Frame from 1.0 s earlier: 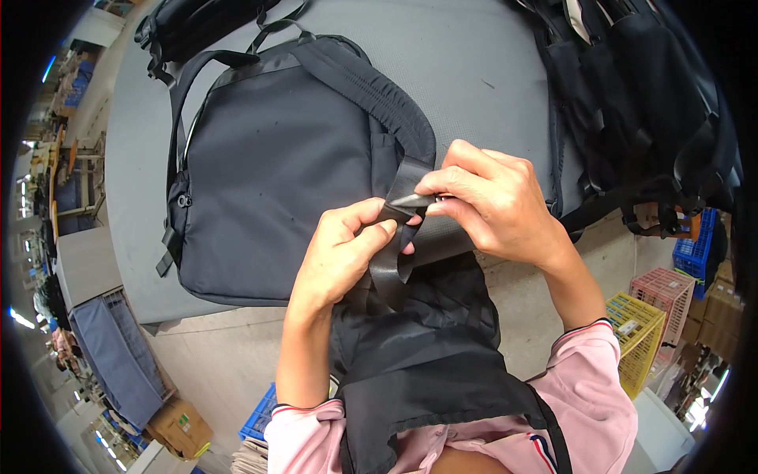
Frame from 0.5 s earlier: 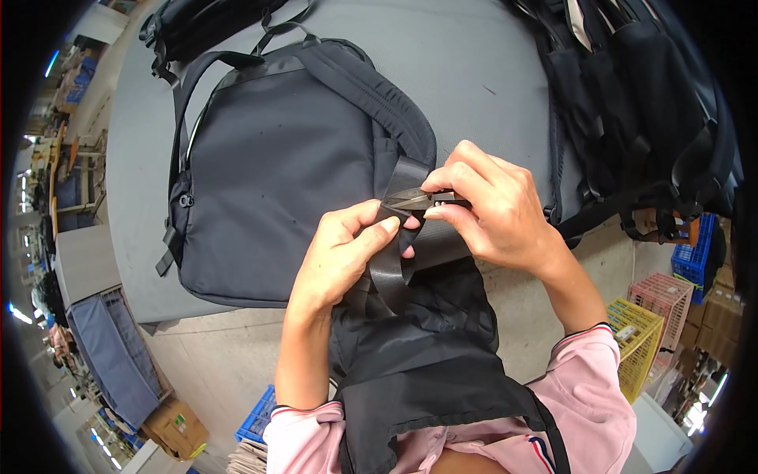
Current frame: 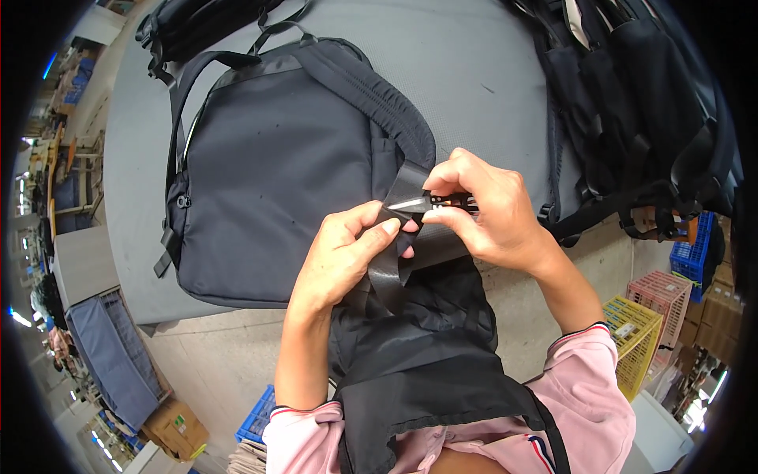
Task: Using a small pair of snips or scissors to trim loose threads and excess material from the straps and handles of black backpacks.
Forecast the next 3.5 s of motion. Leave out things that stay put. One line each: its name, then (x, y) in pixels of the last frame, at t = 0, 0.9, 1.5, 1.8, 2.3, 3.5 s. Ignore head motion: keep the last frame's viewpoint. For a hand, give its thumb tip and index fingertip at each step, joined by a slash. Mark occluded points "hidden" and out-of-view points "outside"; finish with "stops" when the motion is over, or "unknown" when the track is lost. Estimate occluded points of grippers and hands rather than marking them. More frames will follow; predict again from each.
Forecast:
small black thread snips: (434, 203) (476, 210) (463, 211) (473, 202) (466, 231) (448, 222)
left hand: (396, 221)/(411, 226) (422, 240)/(417, 214) (416, 224)/(420, 215) (428, 237)/(418, 228) (424, 231)/(408, 238) (412, 231)/(411, 220)
right hand: (432, 211)/(438, 186) (448, 199)/(449, 199) (440, 222)/(444, 187) (451, 213)/(426, 187) (459, 236)/(469, 213) (454, 228)/(453, 208)

